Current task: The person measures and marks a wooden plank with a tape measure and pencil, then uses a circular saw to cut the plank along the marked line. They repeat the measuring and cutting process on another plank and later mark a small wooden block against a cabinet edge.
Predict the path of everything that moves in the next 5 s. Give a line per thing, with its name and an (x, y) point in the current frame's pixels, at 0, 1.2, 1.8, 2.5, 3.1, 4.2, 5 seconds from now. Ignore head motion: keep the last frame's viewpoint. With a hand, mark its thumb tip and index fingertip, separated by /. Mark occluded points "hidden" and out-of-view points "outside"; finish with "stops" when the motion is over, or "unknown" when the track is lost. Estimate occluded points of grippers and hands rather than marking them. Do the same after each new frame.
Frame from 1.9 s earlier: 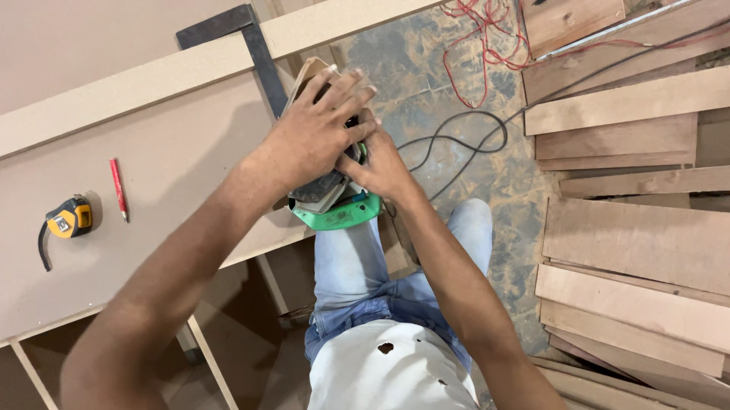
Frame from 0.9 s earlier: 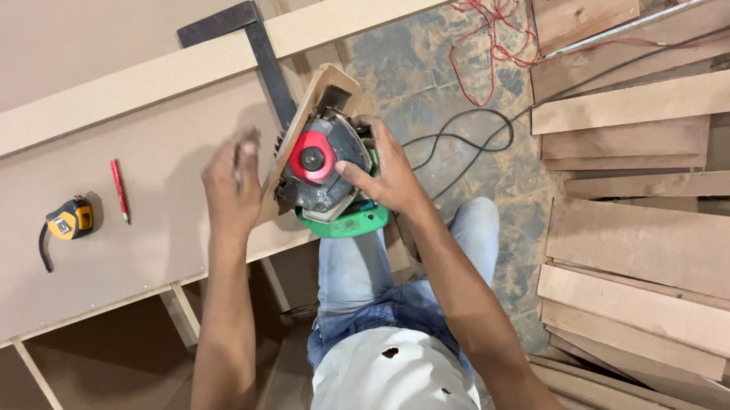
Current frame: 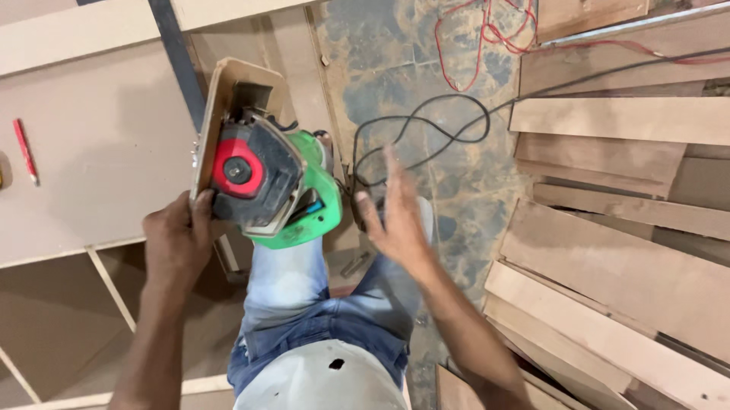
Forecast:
green circular saw: (262, 169) (415, 200) (267, 88) (246, 75) (227, 69) (226, 65) (218, 43)
long pale wooden plank: (125, 20) (125, 20) (140, 47) (175, 32) (174, 32) (168, 31) (142, 34)
metal try square: (177, 51) (177, 51) (152, 35) (155, 24) (152, 23) (144, 18) (127, 14)
left hand: (209, 193)/(205, 206) outside (164, 60)/outside (170, 55)/outside (172, 56)/outside (176, 57)/outside (171, 56)/outside
right hand: (364, 196)/(389, 152) (431, 204)/(431, 197) (279, 106)/(287, 105) (253, 99)/(264, 97) (228, 88)/(240, 86) (225, 85)/(237, 87) (220, 63)/(228, 69)

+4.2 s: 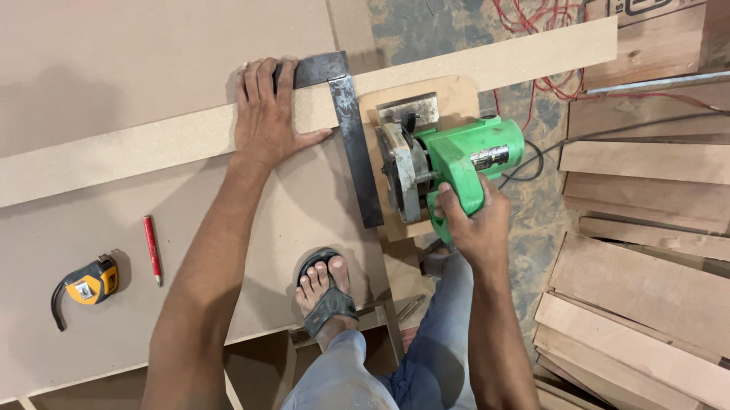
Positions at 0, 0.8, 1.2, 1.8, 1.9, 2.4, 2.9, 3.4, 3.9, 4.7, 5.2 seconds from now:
green circular saw: (439, 163) (435, 142) (433, 135) (425, 96) (424, 84) (434, 59) (501, 138) outside outside outside outside
long pale wooden plank: (310, 109) (293, 116) (291, 114) (289, 117) (288, 114) (173, 144) (177, 113) (107, 128) stops
metal try square: (348, 116) (347, 118) (346, 115) (342, 112) (341, 109) (347, 113) (345, 81) (107, 15) stops
left hand: (327, 138)/(291, 60) (327, 138)/(292, 63) (327, 139)/(292, 62) (328, 139)/(293, 64) (329, 140)/(293, 63) (323, 136)/(290, 58) (325, 108)/(286, 33) (364, 140)/(361, 92) outside outside unknown
right hand: (444, 185)/(447, 184) (441, 163)/(441, 167) (441, 153)/(440, 156) (435, 107)/(434, 110) (434, 95)/(433, 101) (460, 49)/(455, 50) (555, 148)/(541, 144) (483, 3)/(451, 6) outside outside (377, 44)/(401, 13)

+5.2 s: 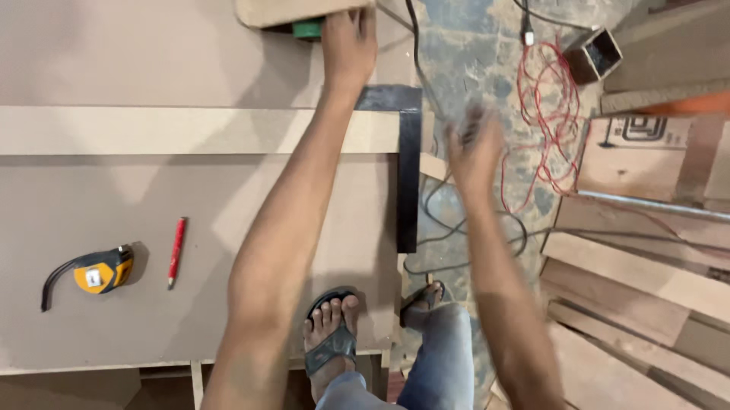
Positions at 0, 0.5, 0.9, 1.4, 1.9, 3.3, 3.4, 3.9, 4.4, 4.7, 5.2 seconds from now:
green circular saw: outside (304, 18) stops
long pale wooden plank: (205, 131) (205, 131) (205, 131) (205, 131) (240, 128) (305, 147) (295, 143) (280, 148) (307, 142) (318, 139) (319, 138)
metal try square: (409, 142) (406, 125) (316, 203) (326, 211) stops
yellow and black tape measure: (103, 271) (103, 271) (103, 264) (73, 240) (247, 166) (298, 151) (299, 151) (296, 148) (294, 149) (282, 151) (267, 141)
red pencil: (177, 252) (177, 252) (177, 252) (155, 254) (422, 134) (568, 151) (561, 154) (426, 149) (459, 140) (486, 144) (473, 150)
right hand: (444, 118)/(472, 101) (407, 186)/(420, 179) (344, 238)/(359, 212) (180, 259)/(173, 250) (366, 151)/(370, 114) (547, 140)/(554, 133) (539, 141)/(544, 136) (375, 176)/(393, 116) (401, 173)/(420, 119) (436, 169)/(453, 118) (474, 138)/(463, 129)

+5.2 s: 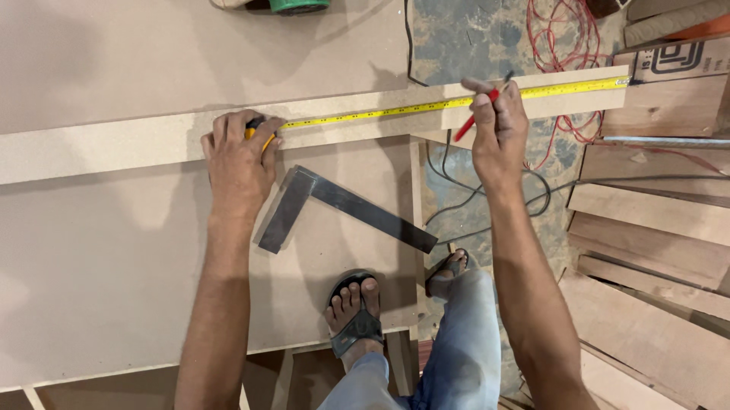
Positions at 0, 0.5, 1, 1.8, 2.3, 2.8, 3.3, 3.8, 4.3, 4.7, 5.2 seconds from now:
long pale wooden plank: (314, 122) (298, 124) stops
red pencil: (479, 112) (409, 80) (404, 84) (400, 122) (401, 125) (401, 125) (401, 125) (406, 124) (403, 126) (404, 124) (409, 123)
right hand: (480, 98)/(467, 90) (399, 126)/(406, 88) (409, 109)/(403, 100) (379, 125)/(375, 115) (380, 125)/(376, 113) (381, 127)/(378, 116) (380, 127)/(376, 119) (381, 126)/(377, 115) (380, 129)/(376, 121) (381, 126)/(378, 118) (386, 127)/(382, 119)

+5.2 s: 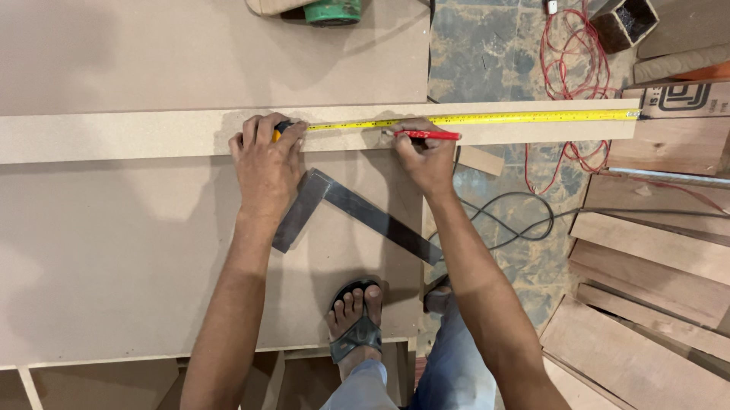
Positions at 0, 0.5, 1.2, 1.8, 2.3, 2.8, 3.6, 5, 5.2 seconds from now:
long pale wooden plank: (317, 129) (320, 129) hidden hidden (330, 130) (330, 130) (339, 123) (380, 129) (386, 132)
metal try square: (346, 200) (346, 200) (346, 200) (346, 200) (346, 200) (350, 205) (455, 149) (434, 133) (434, 134)
yellow and black tape measure: (282, 130) (279, 128) (277, 133) (255, 165) (236, 193) (172, 219) stops
red pencil: (427, 134) (439, 134) hidden hidden (382, 130) (224, 181) (234, 195) stops
left hand: (300, 144)/(304, 128) (300, 143)/(304, 126) (286, 143)/(267, 137) unknown

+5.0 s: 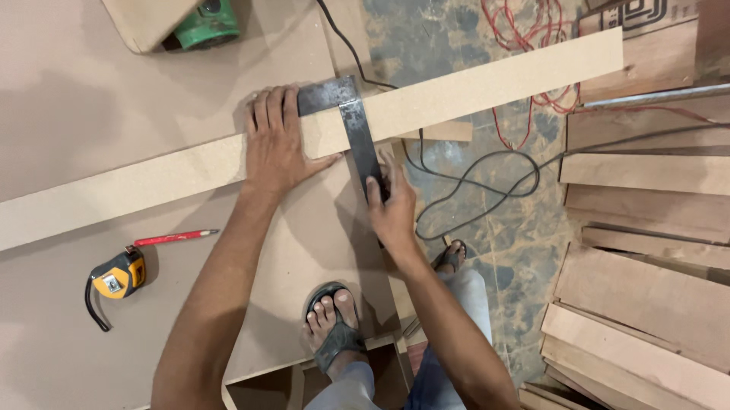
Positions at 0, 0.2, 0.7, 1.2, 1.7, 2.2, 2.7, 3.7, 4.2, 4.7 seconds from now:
green circular saw: (177, 23) (177, 23) (177, 23) (177, 23) (177, 23) outside (293, 44) (489, 219) (449, 161) (440, 149)
long pale wooden plank: (310, 134) (319, 135) (323, 135) (323, 136) (286, 159) (282, 166) (320, 154) (295, 120) (284, 124) (261, 129)
left hand: (339, 160)/(293, 89) (337, 160)/(290, 90) (336, 161)/(288, 90) (338, 163)/(290, 91) (340, 169)/(290, 98) (341, 164)/(293, 98) (340, 166)/(295, 98) (332, 145)/(284, 75) (335, 138)/(284, 67) (334, 138)/(283, 66)
right hand: (373, 181)/(383, 156) (371, 171)/(377, 144) (369, 173)/(374, 147) (370, 173)/(374, 146) outside outside (674, 13)/(663, 25) (546, 220)/(544, 213) (475, 174)/(482, 170) (452, 162)/(457, 163)

